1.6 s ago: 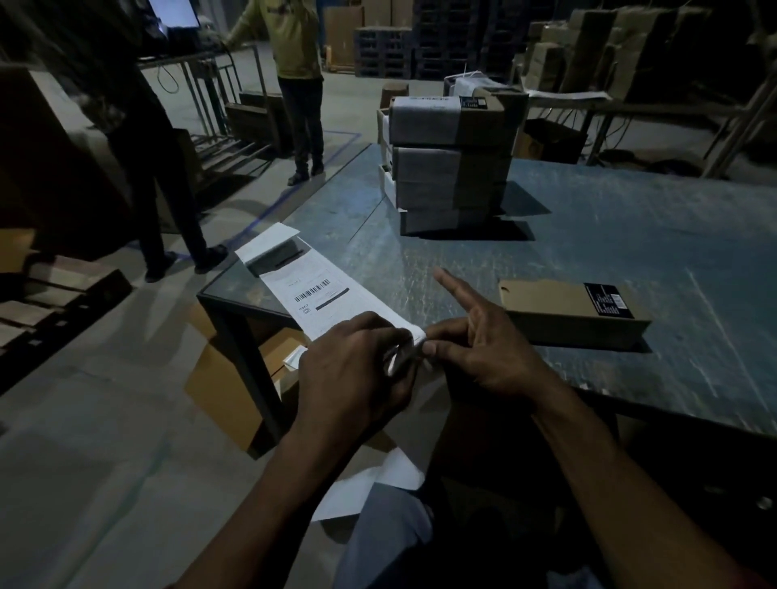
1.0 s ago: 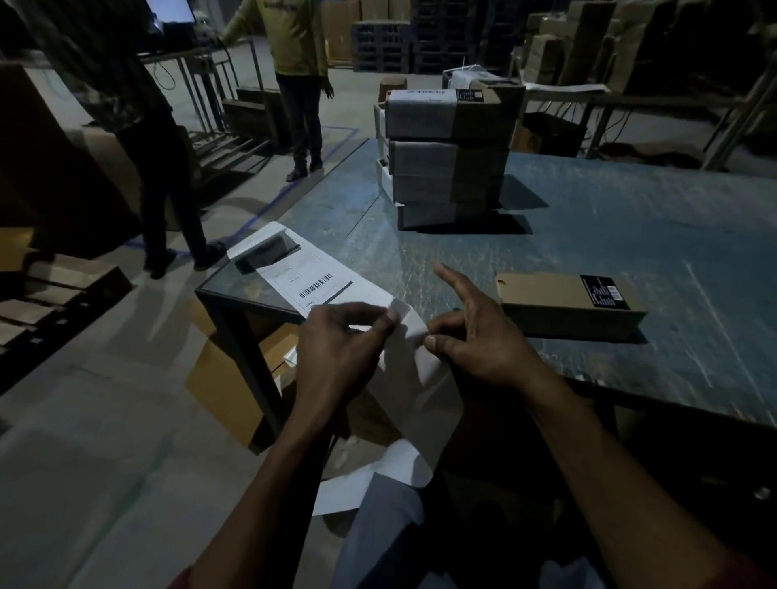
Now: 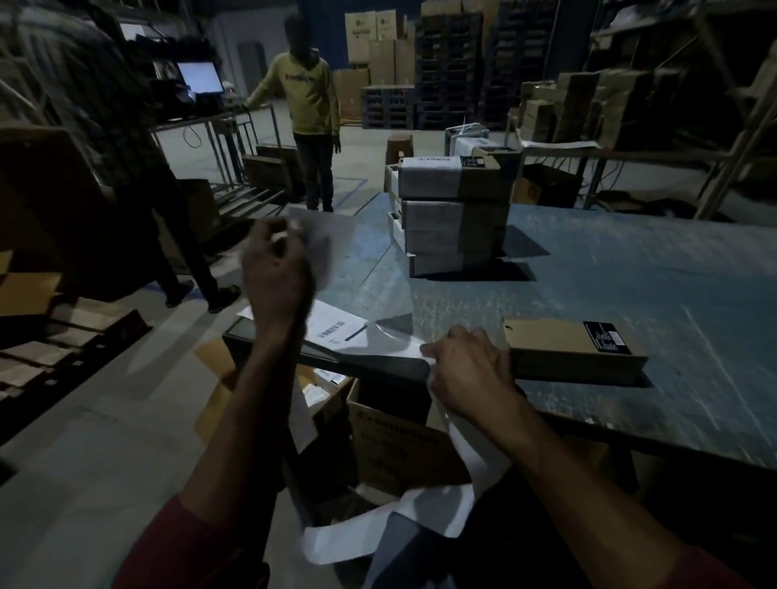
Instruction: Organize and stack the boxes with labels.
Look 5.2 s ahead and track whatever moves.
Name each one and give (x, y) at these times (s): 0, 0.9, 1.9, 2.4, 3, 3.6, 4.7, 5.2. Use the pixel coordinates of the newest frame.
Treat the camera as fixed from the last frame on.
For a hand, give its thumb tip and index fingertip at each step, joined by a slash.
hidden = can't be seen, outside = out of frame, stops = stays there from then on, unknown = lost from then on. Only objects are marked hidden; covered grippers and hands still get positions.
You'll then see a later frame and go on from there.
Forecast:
short white label strip: (407, 349) (333, 350) hidden hidden hidden hidden hidden hidden
white barcode shipping label: (316, 247) (471, 313) (587, 344) (576, 322) (545, 336) (549, 346) (623, 360) (625, 360)
small cardboard box with black sticker: (573, 349) (573, 349) (573, 349) (573, 349) (573, 349) (573, 349) (645, 354) (658, 355)
left hand: (293, 221)/(299, 225) (456, 307)/(469, 294) (541, 272)/(550, 231) (519, 263)/(535, 270) (519, 302)/(518, 292) (521, 311)/(514, 300) (592, 321)/(578, 307) (593, 317)/(581, 296)
right hand: (431, 367)/(421, 348) (498, 289)/(487, 270) (576, 310)/(561, 275) (595, 298)/(608, 273) (594, 320)/(609, 285) (603, 326)/(595, 303) (641, 343)/(646, 337) (645, 344)/(650, 337)

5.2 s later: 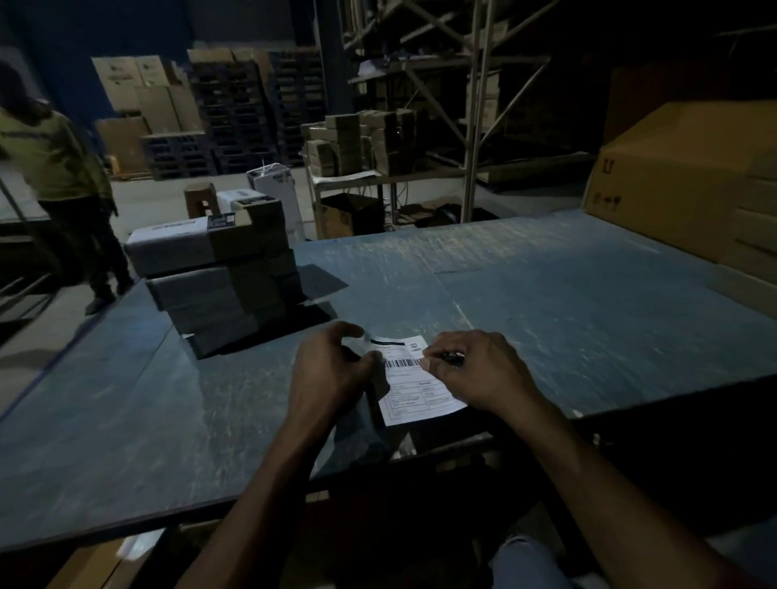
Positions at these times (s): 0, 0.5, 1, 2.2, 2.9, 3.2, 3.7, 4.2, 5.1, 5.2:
white barcode shipping label: (413, 380) (418, 380) (423, 381) (418, 385) (417, 382) (413, 384) (425, 375) (422, 345) (445, 345) (448, 343)
small cardboard box with black sticker: (422, 375) (428, 371) (428, 365) (431, 359) (432, 356) (431, 354) (440, 350) (441, 335) (453, 375) (455, 377)
left hand: (376, 350)/(362, 332) (390, 348)/(382, 326) (401, 355)/(403, 351) (411, 354)/(383, 317) (391, 340)/(384, 307) (420, 344)/(401, 322) (399, 317)/(403, 310) (396, 299)/(411, 328) (427, 386)/(424, 341) (429, 384)/(424, 340)
right hand: (422, 359)/(426, 350) (432, 353)/(437, 347) (432, 354)/(429, 329) (435, 380)/(443, 311) (429, 341)/(435, 318) (434, 335)/(433, 321) (444, 314)/(442, 319) (466, 406)/(434, 296) (476, 387)/(446, 327) (472, 387)/(445, 328)

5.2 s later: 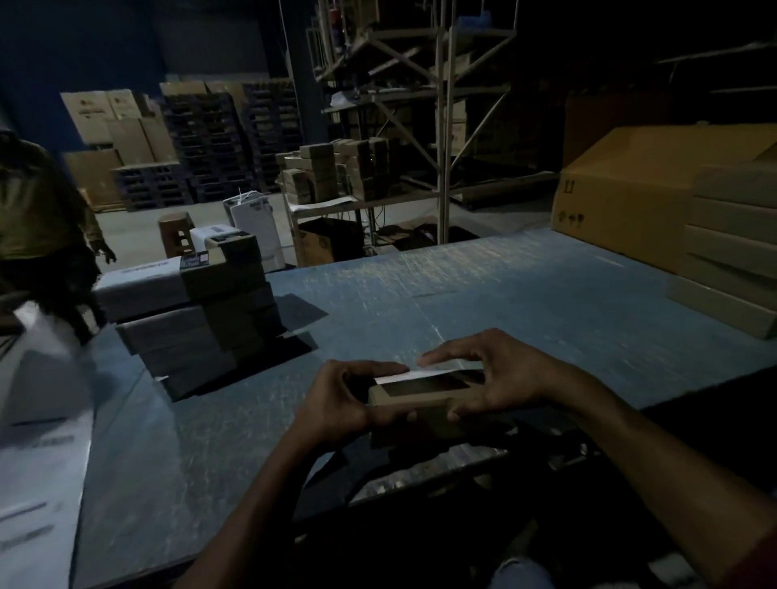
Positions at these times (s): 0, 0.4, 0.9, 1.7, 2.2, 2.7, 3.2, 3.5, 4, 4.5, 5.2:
white barcode shipping label: (425, 373) (411, 395) (409, 393) (396, 394) (348, 368) (302, 318) (297, 325) stops
small cardboard box with black sticker: (433, 407) (426, 414) (424, 411) (420, 406) (372, 369) (315, 324) (308, 333) (317, 335) stops
small cardboard box with black sticker: (738, 183) (738, 183) (738, 183) (738, 183) (738, 183) (738, 183) (738, 183) (738, 183) (738, 183) (764, 184) (683, 184)
left hand: (410, 414)/(402, 370) (405, 413)/(407, 380) (392, 418)/(403, 390) (393, 428)/(379, 372) (338, 394)/(311, 338) (306, 409)/(288, 395) (285, 410)/(271, 401) (325, 404)/(314, 395) (582, 354)/(564, 336) (595, 361)/(574, 366) (594, 352)/(567, 324)
right hand: (451, 414)/(422, 356) (442, 409)/(420, 372) (443, 410)/(428, 397) (427, 391)/(425, 374) (402, 383)/(385, 352) (317, 355)/(320, 319) (286, 373)/(291, 354) (346, 381)/(348, 377) (702, 288)/(697, 276) outside (727, 204)/(765, 167)

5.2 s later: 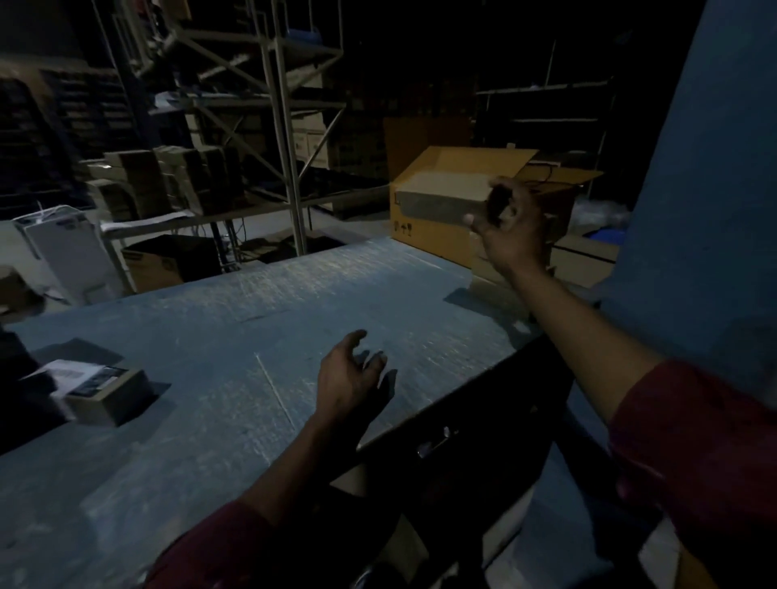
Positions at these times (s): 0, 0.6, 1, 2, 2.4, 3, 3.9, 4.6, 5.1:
small cardboard box with black sticker: (447, 199) (125, 439) outside outside stops
left hand: (391, 357)/(371, 334) (64, 500)/(15, 426) outside outside outside unknown
right hand: (469, 217)/(489, 186) (161, 380)/(167, 397) (18, 496)/(64, 479) outside outside outside outside outside outside

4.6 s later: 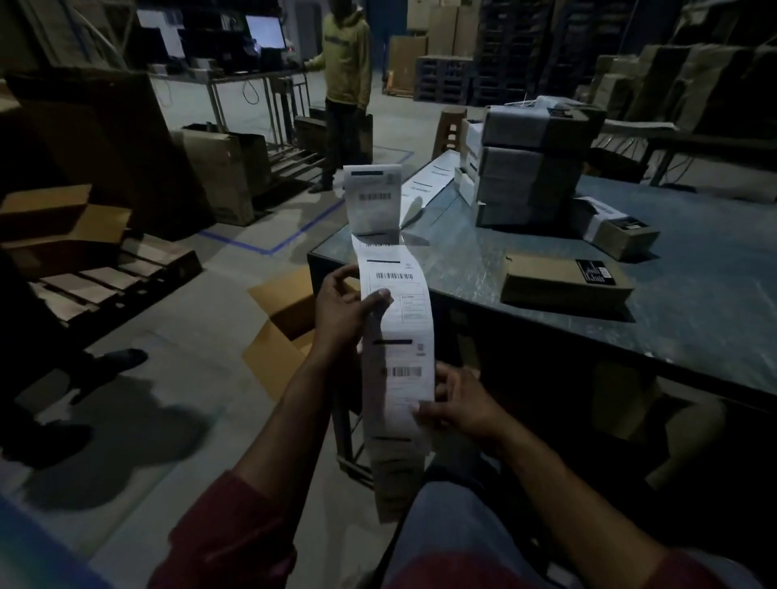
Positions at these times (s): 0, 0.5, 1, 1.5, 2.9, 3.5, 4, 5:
long white label strip: (395, 291) (421, 294) (389, 277) (371, 269) (354, 262) (343, 278) (367, 263) (364, 231)
white barcode shipping label: hidden hidden hidden hidden (434, 373) (434, 379) (418, 350) (450, 336)
left hand: (388, 299)/(361, 277) (399, 367)/(396, 347) (373, 249)/(375, 264) (397, 328)/(384, 311) (442, 315)/(434, 316) (404, 339)/(422, 316) (401, 313)/(406, 307) (474, 282)/(476, 284)
right hand: (407, 410)/(407, 371) (426, 329)/(428, 317) (412, 384)/(417, 354) (416, 331)/(430, 305) (452, 311)/(436, 308) (450, 325)/(436, 346) (460, 357)/(454, 353) (511, 292)/(487, 302)

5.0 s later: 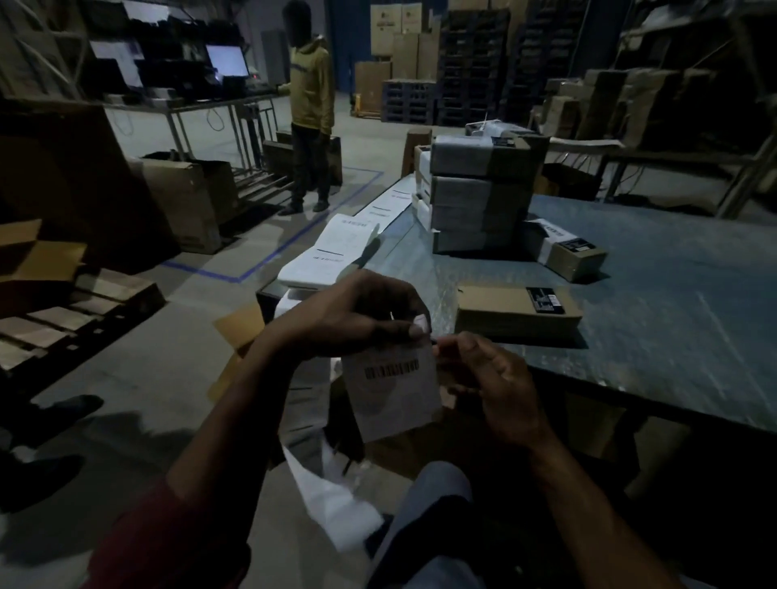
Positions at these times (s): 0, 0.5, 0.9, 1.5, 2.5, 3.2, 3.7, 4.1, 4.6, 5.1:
white barcode shipping label: (393, 386) (464, 319) (509, 277) (503, 292) (499, 307) (501, 302) (500, 301) (500, 305) (506, 285) (511, 285)
left hand: (415, 327)/(418, 328) (480, 271)/(502, 196) (471, 229)/(465, 241) (479, 277)/(459, 261) (471, 281)/(450, 265) (472, 278)/(459, 273) (481, 284)/(457, 273) (465, 312)/(464, 275) (483, 301)/(463, 236) (485, 293)/(475, 253)
right hand: (456, 333)/(434, 343) (491, 312)/(497, 296) (535, 274)/(535, 266) (528, 293)/(532, 281) (528, 303)/(547, 272) (525, 308)/(541, 282) (526, 308)/(539, 284) (556, 315)/(553, 282) (544, 331)/(536, 257) (541, 329)/(521, 262)

